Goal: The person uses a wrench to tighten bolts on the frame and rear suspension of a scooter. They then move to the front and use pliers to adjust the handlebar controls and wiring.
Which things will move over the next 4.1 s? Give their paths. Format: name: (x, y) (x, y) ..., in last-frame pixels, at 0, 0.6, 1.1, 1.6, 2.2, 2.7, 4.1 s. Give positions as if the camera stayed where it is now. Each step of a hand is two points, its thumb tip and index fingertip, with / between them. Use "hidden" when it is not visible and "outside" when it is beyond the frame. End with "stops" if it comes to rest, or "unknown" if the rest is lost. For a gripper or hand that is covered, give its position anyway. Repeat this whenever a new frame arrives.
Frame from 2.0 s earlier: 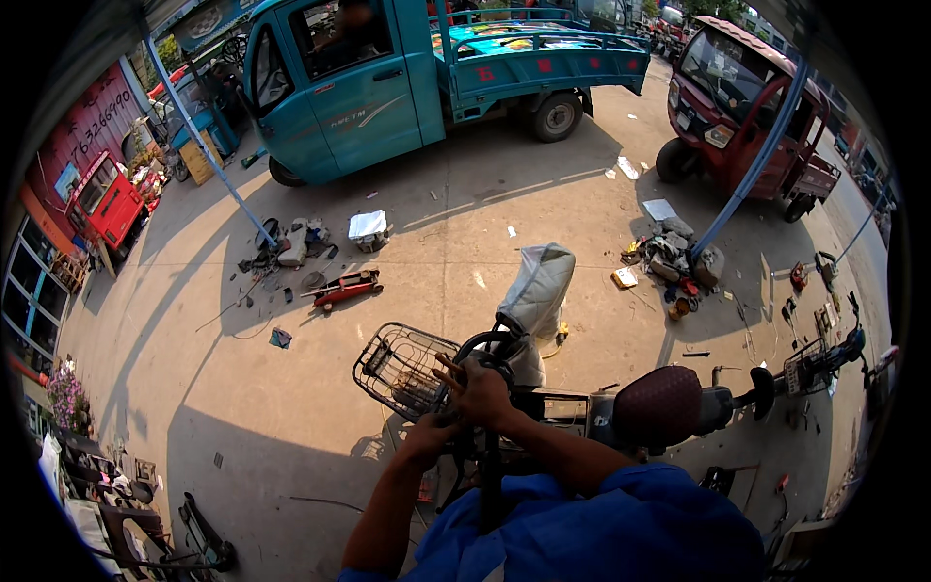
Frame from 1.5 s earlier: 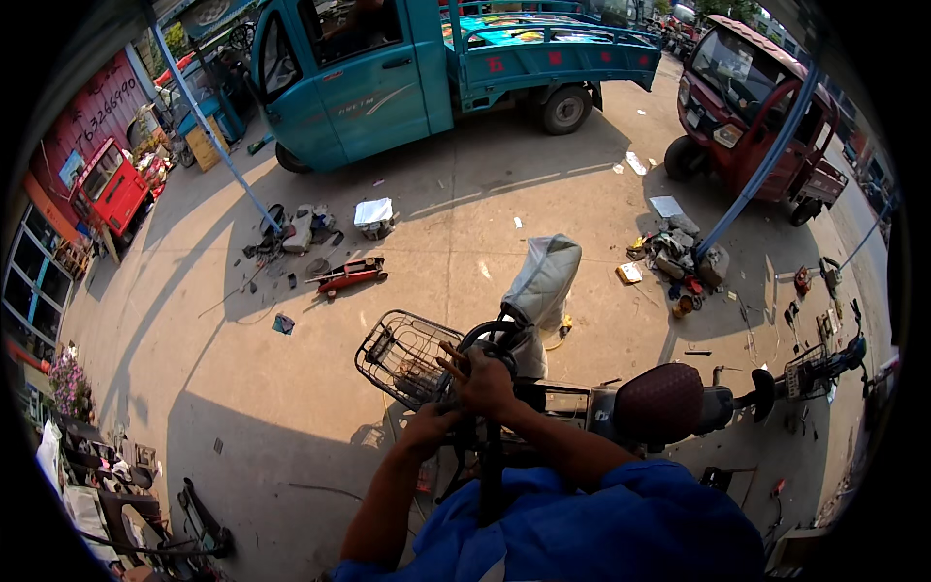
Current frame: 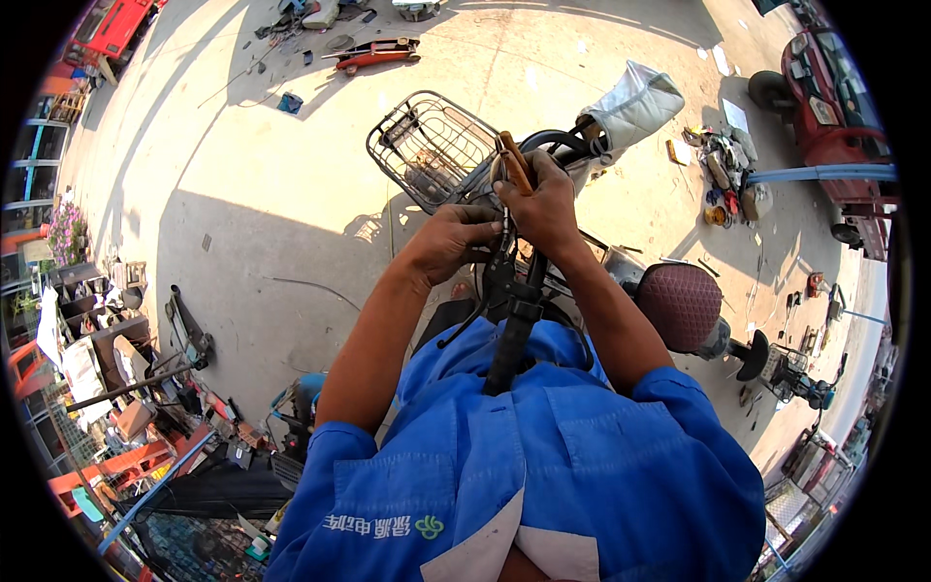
orange-handled pliers: (515, 164) (516, 164) (529, 160) (528, 159) (525, 160) (525, 160) (515, 188)
right hand: (502, 185)/(516, 173) (504, 183)/(518, 174) (516, 176)/(527, 167) (513, 177)/(528, 164) (513, 178)/(527, 163) (510, 180)/(525, 166) (512, 227)/(511, 202)

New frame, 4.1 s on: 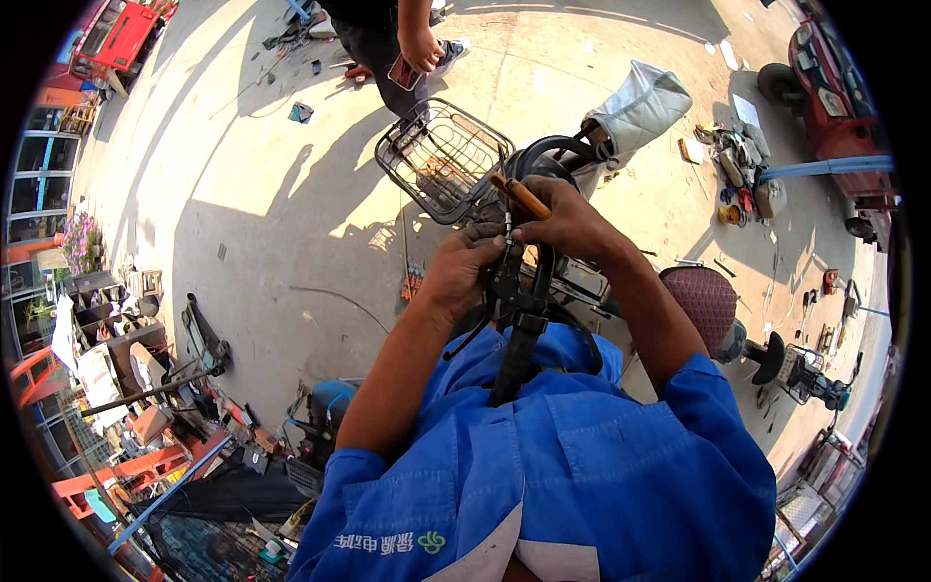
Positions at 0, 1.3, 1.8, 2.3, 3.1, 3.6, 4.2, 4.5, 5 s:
orange-handled pliers: (521, 196) (521, 197) (521, 196) (524, 198) (548, 194) (620, 229) (665, 184) (526, 186) (508, 204)
left hand: (500, 238)/(508, 230) (511, 242)/(514, 249) (508, 242)/(512, 248) (510, 247)/(514, 250) (487, 251)/(494, 241) (476, 245)/(485, 242) (469, 280)/(477, 279) (485, 296)/(493, 297) (493, 306)/(504, 309)
right hand: (519, 236)/(517, 210) (517, 237)/(513, 206) (516, 237)/(512, 206) (518, 235)/(511, 205) (529, 231)/(527, 206) (600, 259)/(604, 242) (637, 202)/(641, 195) (530, 200)/(518, 179) (521, 220)/(511, 199)

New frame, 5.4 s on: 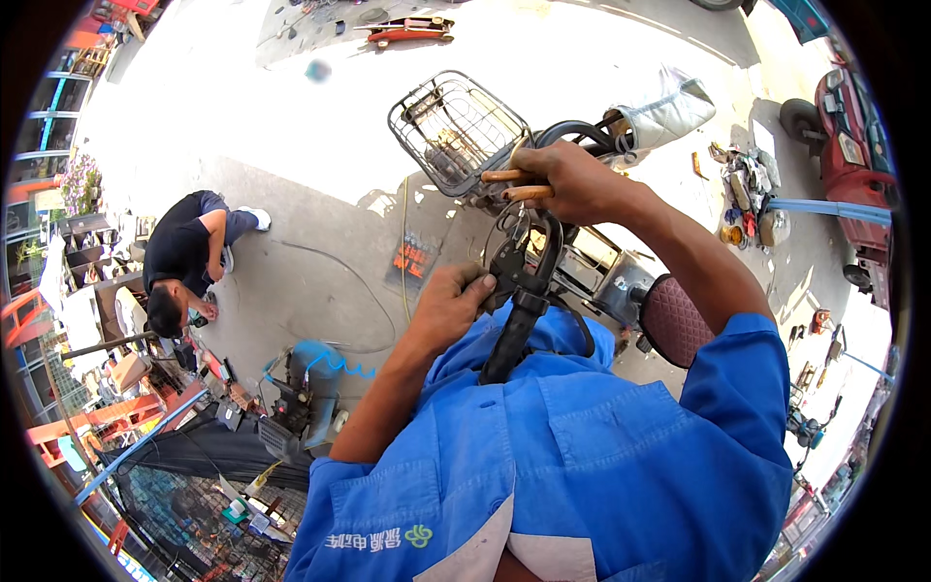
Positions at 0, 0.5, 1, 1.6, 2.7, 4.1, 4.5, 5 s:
orange-handled pliers: (518, 185) (532, 177) (534, 185) (549, 185) (545, 180) (524, 197) stops
left hand: (490, 280)/(500, 289) (493, 278)/(496, 290) (497, 280)/(498, 294) (506, 280)/(502, 293) (501, 282)/(500, 294) (506, 278)/(509, 289) (505, 272)/(507, 288) (511, 271)/(511, 285)
right hand: (524, 199)/(521, 178) (539, 205)/(521, 181) (543, 206)/(537, 185) (556, 206)/(544, 188) (551, 204)/(538, 186) (527, 233)/(525, 219) (535, 223)/(521, 210) (530, 228)/(528, 217)

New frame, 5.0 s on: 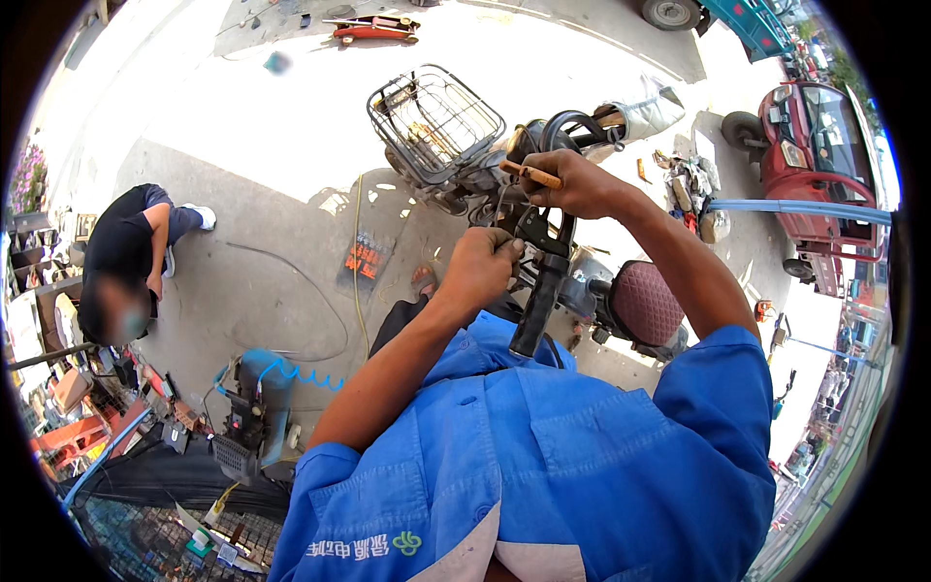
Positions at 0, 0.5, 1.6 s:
orange-handled pliers: (531, 175) (600, 139) (667, 293)
black scooter brake lever: hidden (482, 262) (381, 234)
left hand: (520, 243)/(516, 259) (490, 240)/(484, 249) (385, 407)/(389, 410)
right hand: (535, 203)/(534, 193) (581, 167)/(588, 163) (654, 302)/(667, 303)

